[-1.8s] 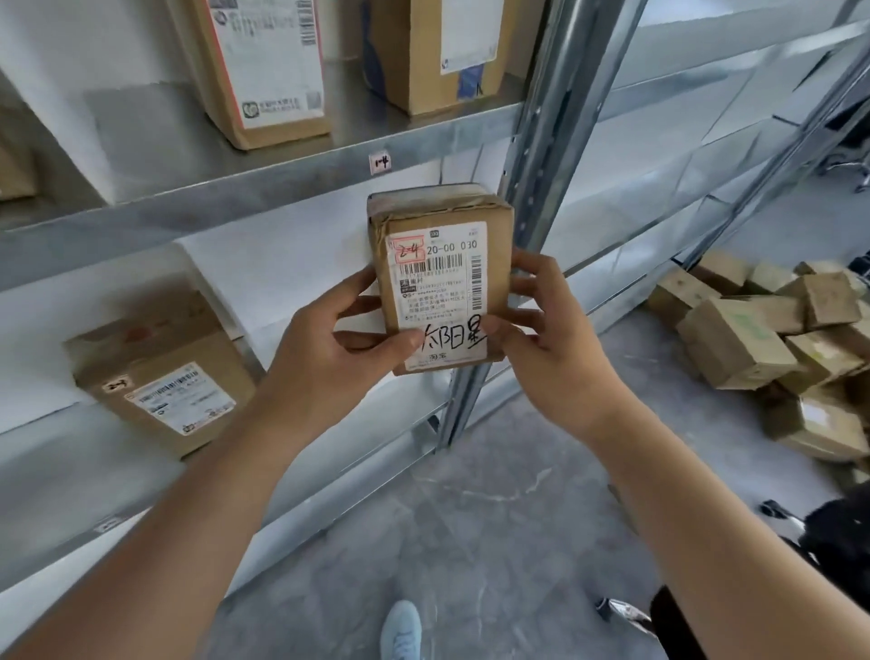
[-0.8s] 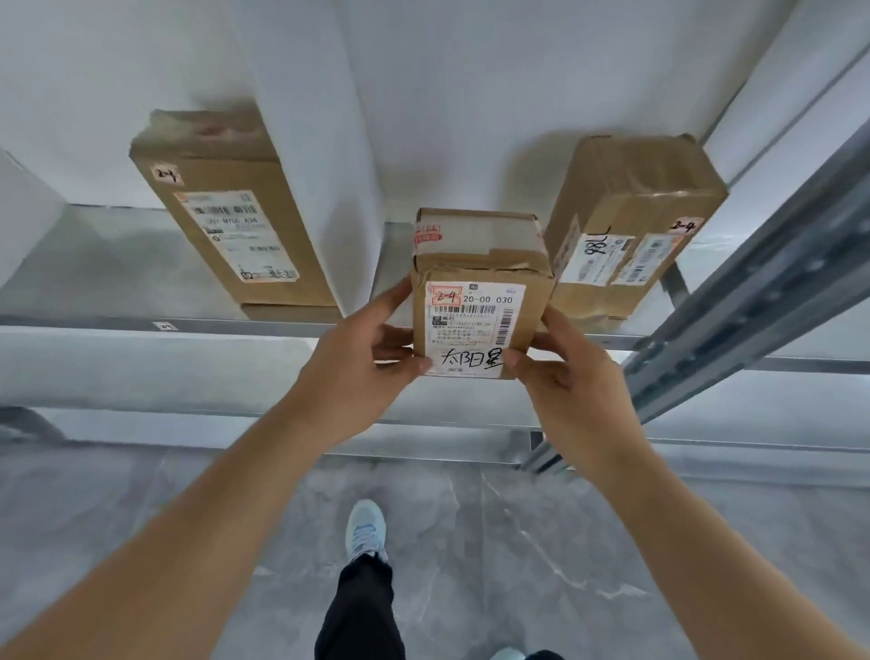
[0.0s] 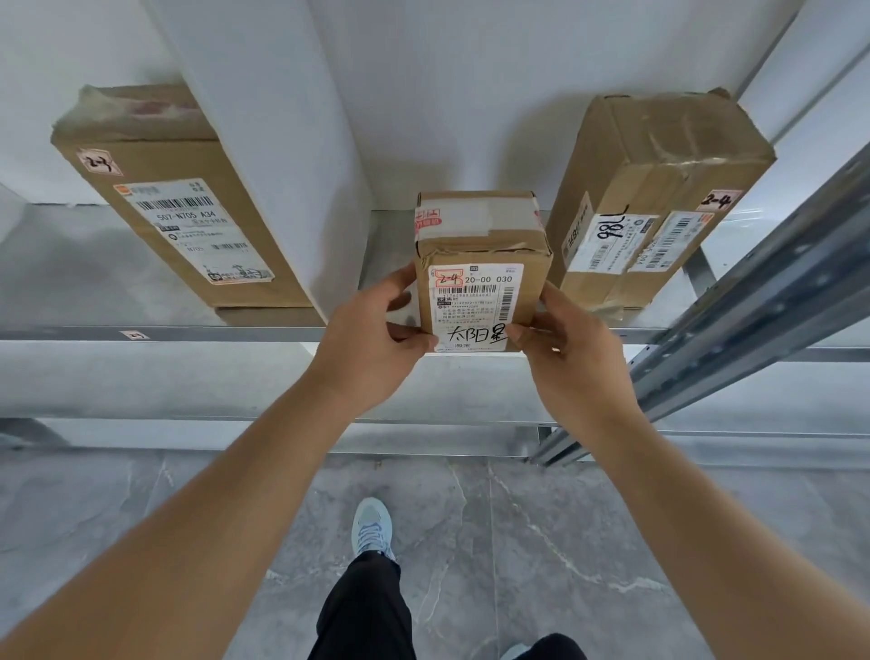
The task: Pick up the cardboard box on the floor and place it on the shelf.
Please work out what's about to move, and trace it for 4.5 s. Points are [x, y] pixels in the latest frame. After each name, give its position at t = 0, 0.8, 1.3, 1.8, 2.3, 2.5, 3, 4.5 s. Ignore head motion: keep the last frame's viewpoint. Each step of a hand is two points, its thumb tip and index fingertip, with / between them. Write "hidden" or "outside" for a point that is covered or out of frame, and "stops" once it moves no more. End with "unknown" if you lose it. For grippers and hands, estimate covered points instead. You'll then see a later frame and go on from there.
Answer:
small cardboard box with white tape: [480, 275] [476, 224] [471, 209] [471, 209] [471, 209] [471, 209] hidden hidden
left hand: [432, 342]/[429, 265] [438, 286]/[431, 220] [423, 290]/[397, 239] [208, 233]/[254, 205] unknown
right hand: [516, 327]/[516, 275] [517, 279]/[509, 251] [519, 280]/[515, 273] [288, 240]/[355, 200] unknown

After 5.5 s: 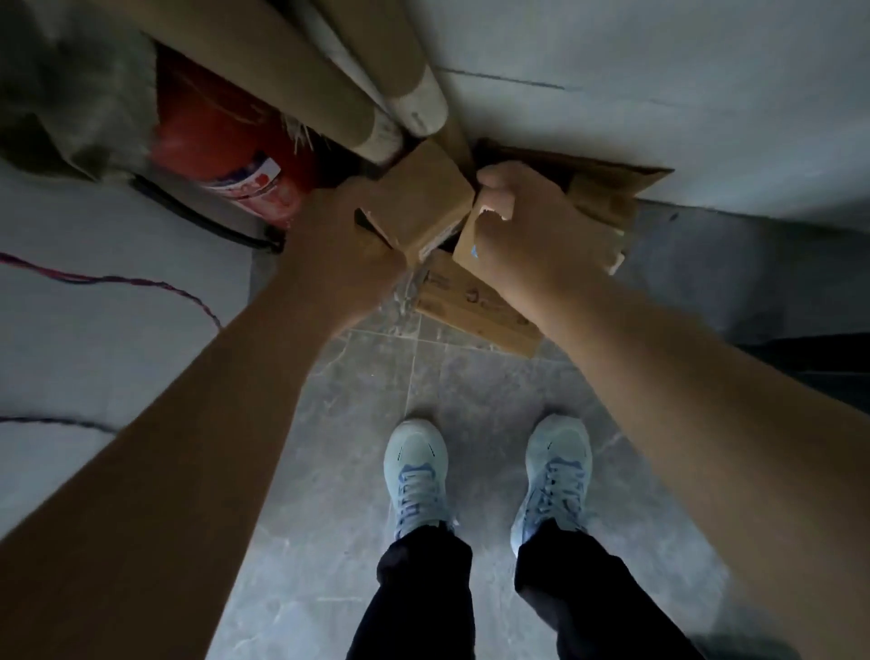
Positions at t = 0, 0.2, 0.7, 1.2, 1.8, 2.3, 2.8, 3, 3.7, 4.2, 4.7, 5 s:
tall cardboard box marked 7022: [419, 201] [419, 197] [396, 182] [422, 260] hidden hidden hidden hidden hidden hidden hidden hidden
left hand: [407, 257]/[393, 208] [425, 260]/[370, 169] [387, 253]/[323, 165] [308, 222]/[205, 136] unknown
right hand: [494, 219]/[478, 171] [475, 224]/[473, 171] [482, 276]/[448, 202] [458, 282]/[456, 286] unknown

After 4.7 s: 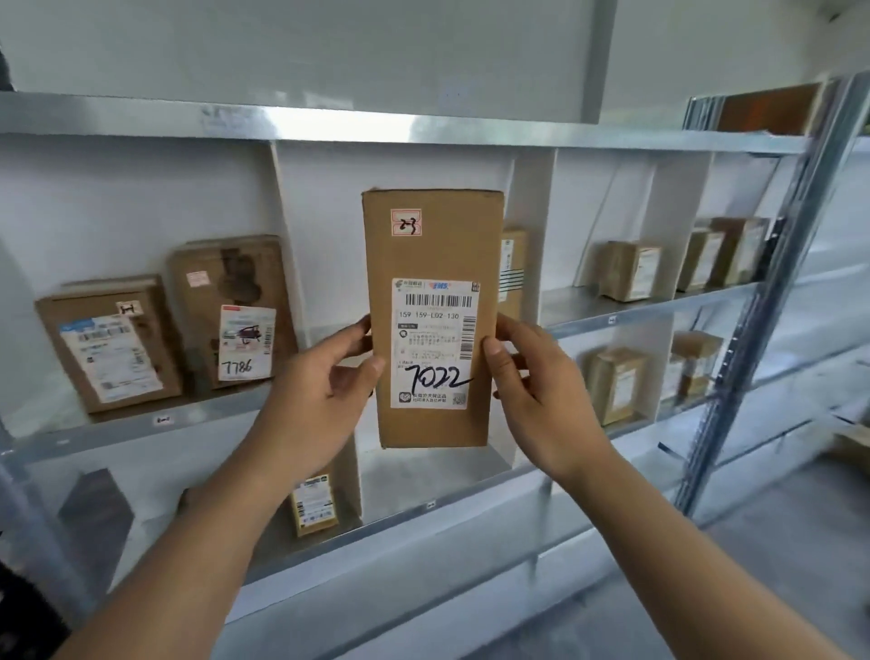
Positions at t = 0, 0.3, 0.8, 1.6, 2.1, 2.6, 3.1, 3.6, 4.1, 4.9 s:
tall cardboard box marked 7022: [432, 318] [598, 343] [664, 375] [648, 381] [604, 404] [584, 406] [573, 399] [563, 390] [561, 388] [577, 386]
left hand: [379, 359]/[389, 316] [560, 379]/[572, 352] [638, 407]/[643, 390] [638, 411]/[640, 400] [599, 434]/[597, 426] [577, 433]/[576, 426] [565, 425]/[564, 419] [555, 415]/[553, 408] [552, 414]/[548, 406] [592, 411]/[569, 409]
right hand: [493, 337]/[477, 309] [659, 368]/[640, 332] [703, 401]/[687, 371] [677, 406]/[663, 377] [635, 428]/[618, 405] [611, 429]/[596, 410] [599, 421]/[583, 408] [589, 412]/[574, 401] [586, 412]/[572, 395] [609, 405]/[595, 401]

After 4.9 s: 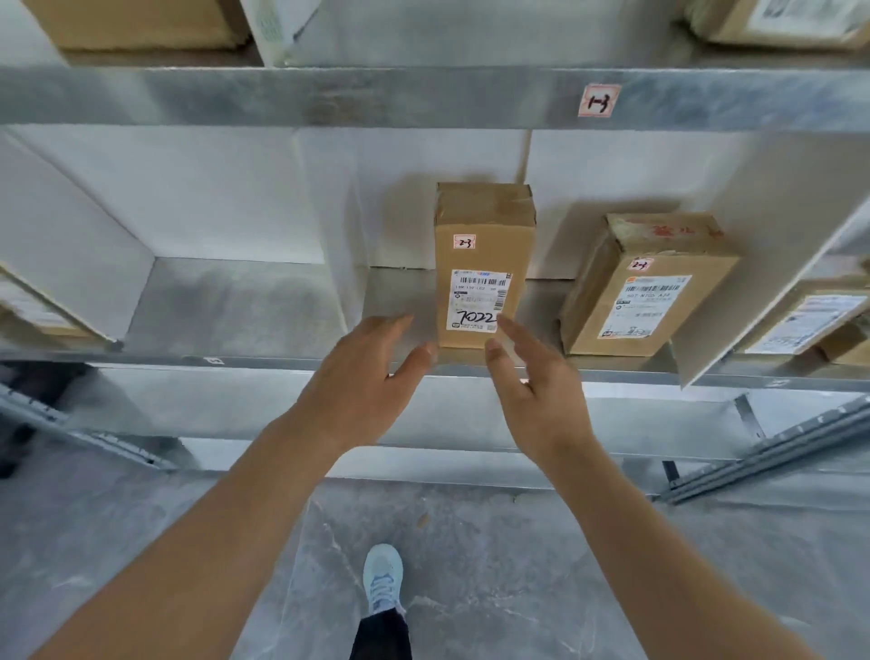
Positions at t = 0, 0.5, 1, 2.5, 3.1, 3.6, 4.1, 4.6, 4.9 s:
left hand: [429, 340]/[413, 313] outside unknown
right hand: [494, 339]/[493, 315] outside/[41, 427] unknown

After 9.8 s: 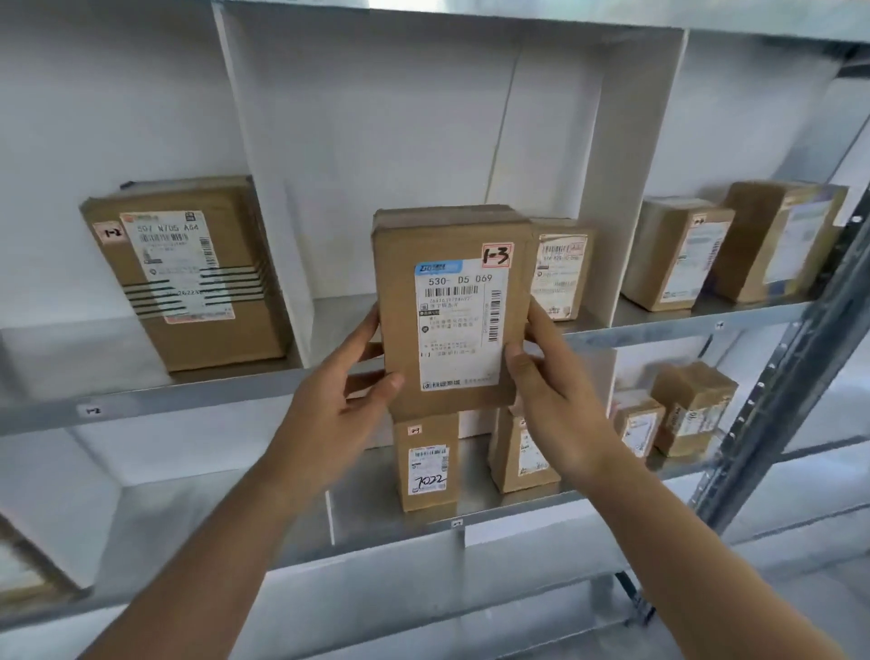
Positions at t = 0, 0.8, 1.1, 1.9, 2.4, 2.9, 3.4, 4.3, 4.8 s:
cardboard box with blue-logo label marked 1-3: [453, 313] [427, 297] [423, 293] [414, 271] [412, 267] [414, 267] [414, 267] hidden hidden
left hand: [402, 376]/[385, 305] [378, 356]/[374, 310] [377, 346]/[375, 305] [375, 319]/[372, 292] [376, 314]/[368, 285] [385, 325]/[356, 285] [244, 431]/[248, 373] outside unknown
right hand: [515, 340]/[513, 291] [486, 335]/[476, 297] [479, 327]/[470, 292] [463, 303]/[450, 281] [460, 301]/[451, 273] [473, 299]/[485, 272] [295, 411]/[297, 358] outside outside

